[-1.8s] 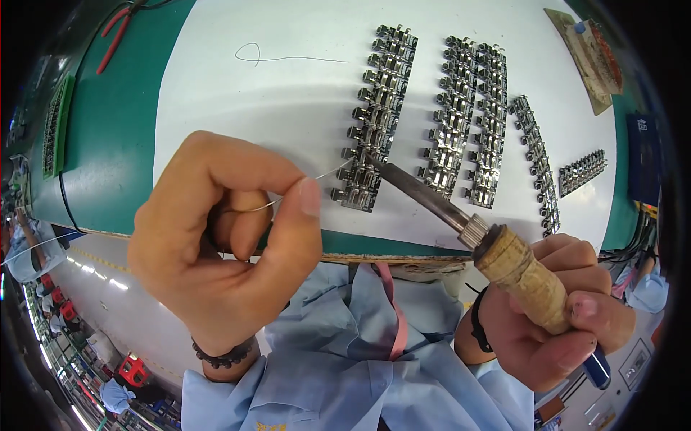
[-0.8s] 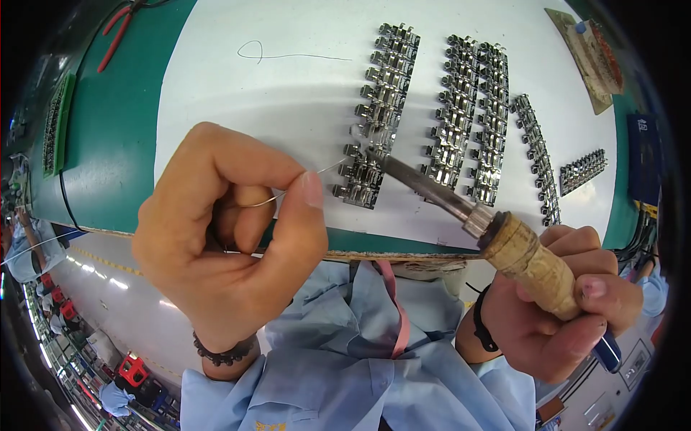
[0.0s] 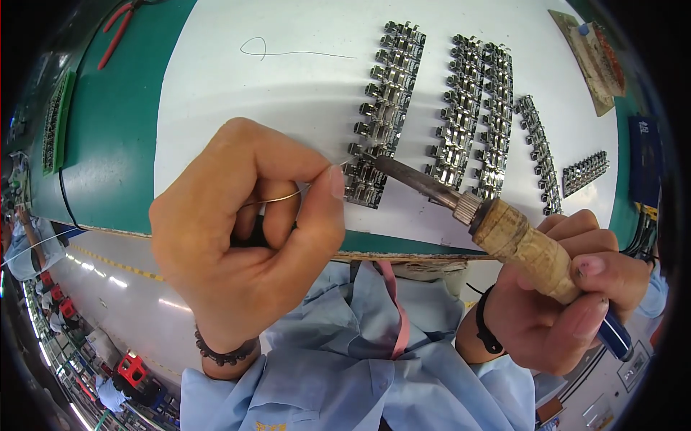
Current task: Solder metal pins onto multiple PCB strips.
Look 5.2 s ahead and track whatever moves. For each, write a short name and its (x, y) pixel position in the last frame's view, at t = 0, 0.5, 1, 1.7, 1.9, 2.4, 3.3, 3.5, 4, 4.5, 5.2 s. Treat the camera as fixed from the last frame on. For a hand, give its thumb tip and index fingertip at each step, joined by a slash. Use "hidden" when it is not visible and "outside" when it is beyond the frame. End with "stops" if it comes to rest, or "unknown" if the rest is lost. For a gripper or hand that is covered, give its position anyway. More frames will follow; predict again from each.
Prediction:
soldering iron with tan grip: (507, 235) (509, 270) (504, 255) (528, 258) (521, 252) (513, 247) (548, 247) (559, 239) (536, 259) (527, 244) (543, 200)
long thin solder wire: (292, 195) (287, 209) (289, 199) (258, 202) (288, 203) (289, 195) (280, 201) (293, 157) (275, 141) (295, 137) (271, 113)
PCB strip with metal pins: (385, 112) (385, 112) (385, 112) (385, 112) (385, 112) (385, 112) (399, 88) (413, 64) stops
left hand: (318, 177)/(302, 181) (312, 186)/(295, 190) (318, 176)/(305, 180) (285, 178)/(258, 176) (304, 185)/(283, 186) (312, 178)/(300, 186) (324, 186)/(299, 164) (342, 163)/(311, 141) (302, 123)/(281, 125) (324, 138)/(307, 133) (310, 121)/(303, 111)
right hand: (583, 325)/(582, 264) (577, 360)/(580, 300) (580, 359)/(588, 293) (607, 339)/(607, 283) (601, 336)/(602, 279) (583, 342)/(584, 281) (614, 330)/(616, 275) (622, 323)/(620, 267) (596, 358)/(608, 295) (596, 348)/(607, 286) (598, 358)/(624, 299)

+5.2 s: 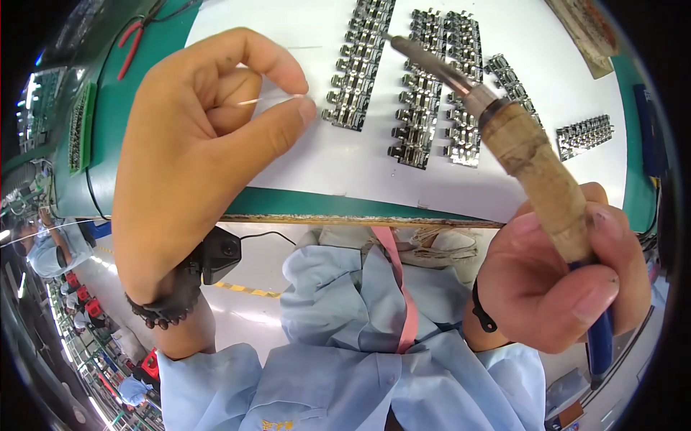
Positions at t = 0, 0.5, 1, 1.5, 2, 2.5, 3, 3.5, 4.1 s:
soldering iron with tan grip: (523, 151) (523, 161) (526, 166) (537, 163) (525, 171) (515, 196) (486, 211) (489, 204) (495, 210)
long thin solder wire: (257, 101) (280, 104) (291, 108) (293, 110) (258, 163) (249, 141) (270, 152) (265, 149) (260, 147)
left hand: (291, 104)/(284, 97) (308, 124)/(302, 123) (323, 123)/(314, 121) (319, 130)/(315, 121) (233, 155)/(206, 161) (282, 125)/(256, 138) (301, 141)/(273, 145) unknown
right hand: (611, 339)/(637, 260) (602, 308)/(626, 222) (589, 289)/(611, 207) (593, 300)/(612, 201) (580, 305)/(603, 214) (590, 330)/(610, 239) (571, 340)/(579, 261) (574, 342)/(586, 250) (577, 333)/(591, 252)

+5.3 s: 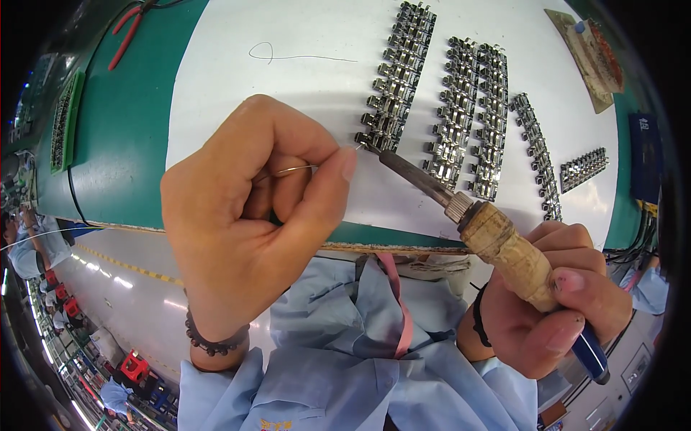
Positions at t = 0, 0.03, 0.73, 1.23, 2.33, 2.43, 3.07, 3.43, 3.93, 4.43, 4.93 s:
soldering iron with tan grip: (493, 237) (493, 237) (537, 234) (559, 231) (559, 80) (569, 83) (587, 89) (629, 138) (639, 157) (630, 145) (627, 138)
long thin solder wire: (300, 168) (301, 168) (305, 163) (306, 155) (288, 230) (289, 236) (293, 277) (287, 248) (281, 243) (272, 239) (271, 233)
PCB strip with metal pins: (401, 75) (401, 75) (401, 75) (398, 76) (405, 130) (413, 140) (440, 202) (460, 206) (469, 211) (462, 209) (459, 206)
left hand: (331, 166)/(312, 167) (331, 166)/(310, 166) (339, 165)/(325, 128) (345, 161)/(326, 126) (335, 230)/(310, 180) (336, 239)/(317, 191) (335, 281)/(328, 246) (333, 261)/(319, 221) (337, 257)/(317, 213) (331, 267)/(316, 202) (328, 250)/(320, 215)
right hand: (556, 342)/(571, 276) (557, 342)/(572, 276) (596, 343)/(600, 274) (598, 341)/(611, 276) (451, 167)/(500, 115) (452, 167)/(497, 115) (493, 162)/(511, 127) (505, 180)/(540, 170) (534, 189)/(556, 191) (531, 185)/(552, 184) (526, 181)/(550, 180)

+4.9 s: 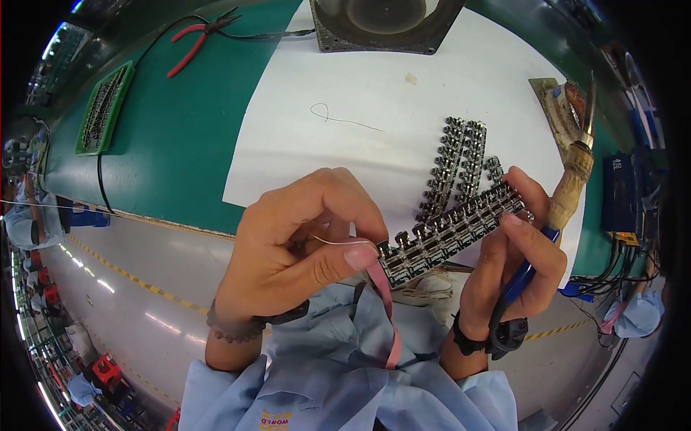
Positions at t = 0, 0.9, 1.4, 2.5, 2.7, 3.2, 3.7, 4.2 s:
soldering iron with tan grip: (570, 186) (577, 198) (578, 201) (577, 210) (578, 208) (577, 205) (578, 207) hidden
long thin solder wire: (337, 242) (337, 244) (335, 245) (335, 239) (330, 242) (332, 237) (328, 231) (329, 230)
left hand: (374, 256)/(370, 234) (373, 257)/(363, 232) (371, 257)/(366, 232) (361, 262)/(350, 208) (364, 266)/(345, 204) (365, 260)/(346, 198) (362, 251)/(341, 194) (357, 250)/(340, 195)
right hand: (497, 221)/(511, 219) (501, 226)/(509, 221) (500, 227)/(507, 222) (473, 229)/(508, 226) (489, 237)/(506, 231) (468, 237)/(505, 230) (479, 240)/(514, 237) unknown

